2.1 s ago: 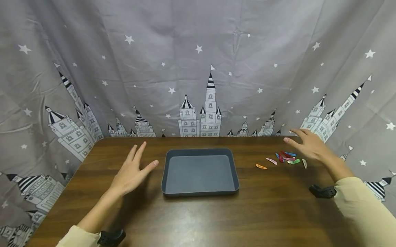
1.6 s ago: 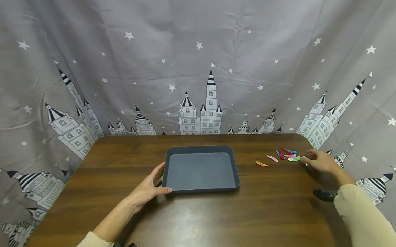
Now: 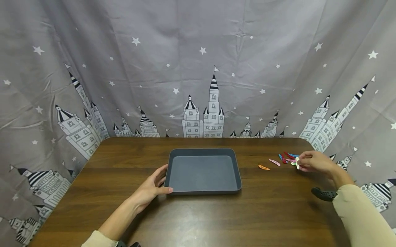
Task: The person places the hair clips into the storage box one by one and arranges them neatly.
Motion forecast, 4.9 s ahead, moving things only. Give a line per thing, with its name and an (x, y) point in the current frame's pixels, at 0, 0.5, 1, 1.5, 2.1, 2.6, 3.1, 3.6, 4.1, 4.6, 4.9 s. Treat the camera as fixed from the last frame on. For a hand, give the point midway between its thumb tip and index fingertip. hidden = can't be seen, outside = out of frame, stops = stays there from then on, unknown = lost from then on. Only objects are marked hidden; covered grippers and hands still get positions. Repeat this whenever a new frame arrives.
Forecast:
white hair clip: (298, 163) (266, 154) (232, 152) (201, 155) (181, 162) (178, 163) stops
right hand: (288, 162) (258, 151) (224, 150) (194, 154) (175, 160) (172, 161) (171, 161) (171, 160) (175, 156) (188, 152) (200, 151)

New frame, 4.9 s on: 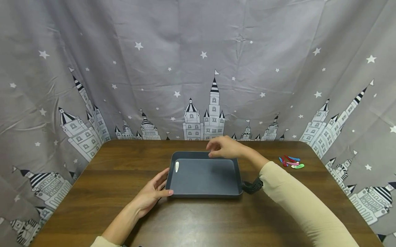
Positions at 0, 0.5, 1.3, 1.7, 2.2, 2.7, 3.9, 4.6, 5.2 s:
green hair clip: (299, 166) (299, 166) (299, 166) (299, 166) (299, 166) (297, 167) (291, 158) (264, 153) (239, 154)
right hand: (200, 153) (225, 150) (267, 148) (281, 153) (296, 163) (293, 164) (283, 153) (255, 150) (231, 150)

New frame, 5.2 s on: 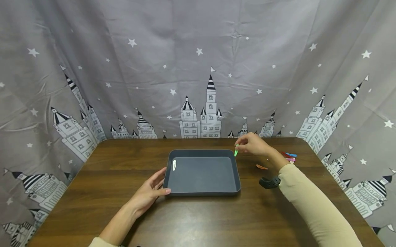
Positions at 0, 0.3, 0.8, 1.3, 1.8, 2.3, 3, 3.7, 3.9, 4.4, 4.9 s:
green hair clip: (236, 152) (224, 153) (208, 155) (193, 157) (183, 166) stops
right hand: (228, 148) (217, 149) (200, 151) (186, 154) (175, 162) (174, 162) (173, 161) (183, 152) (190, 150) (209, 146) (237, 138)

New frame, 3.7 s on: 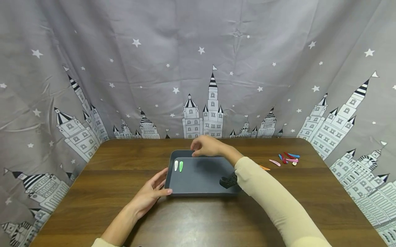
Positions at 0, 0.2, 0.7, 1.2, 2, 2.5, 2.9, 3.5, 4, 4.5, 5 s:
bright pink hair clip: (293, 160) (293, 160) (293, 160) (293, 160) (293, 160) (293, 160) (292, 153) (291, 154) (289, 148) (276, 146) (259, 144)
right hand: (185, 153) (192, 151) (211, 147) (239, 139) (282, 142) (287, 154) (286, 155) (287, 156) (284, 148) (269, 145) (253, 142)

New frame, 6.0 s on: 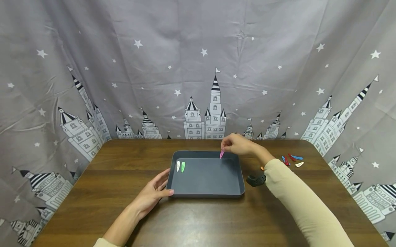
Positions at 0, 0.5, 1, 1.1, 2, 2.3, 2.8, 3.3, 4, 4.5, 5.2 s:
bright pink hair clip: (222, 154) (201, 160) (189, 166) stops
right hand: (215, 150) (194, 156) (183, 162) (182, 163) (181, 164) (183, 162) (190, 158) (203, 155) (226, 152) (246, 154) (255, 166)

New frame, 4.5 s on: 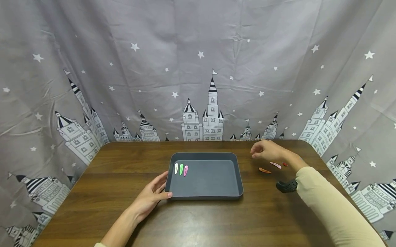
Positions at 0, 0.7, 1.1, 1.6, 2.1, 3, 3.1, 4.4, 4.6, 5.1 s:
orange hair clip: (265, 170) (264, 170) (264, 170) (264, 170) (264, 168) (255, 162) (253, 161) (222, 162) (214, 163) (201, 170)
right hand: (244, 155) (253, 167) (253, 170) (254, 170) (255, 168) (247, 162) (245, 161) (212, 159) (205, 160) (190, 165)

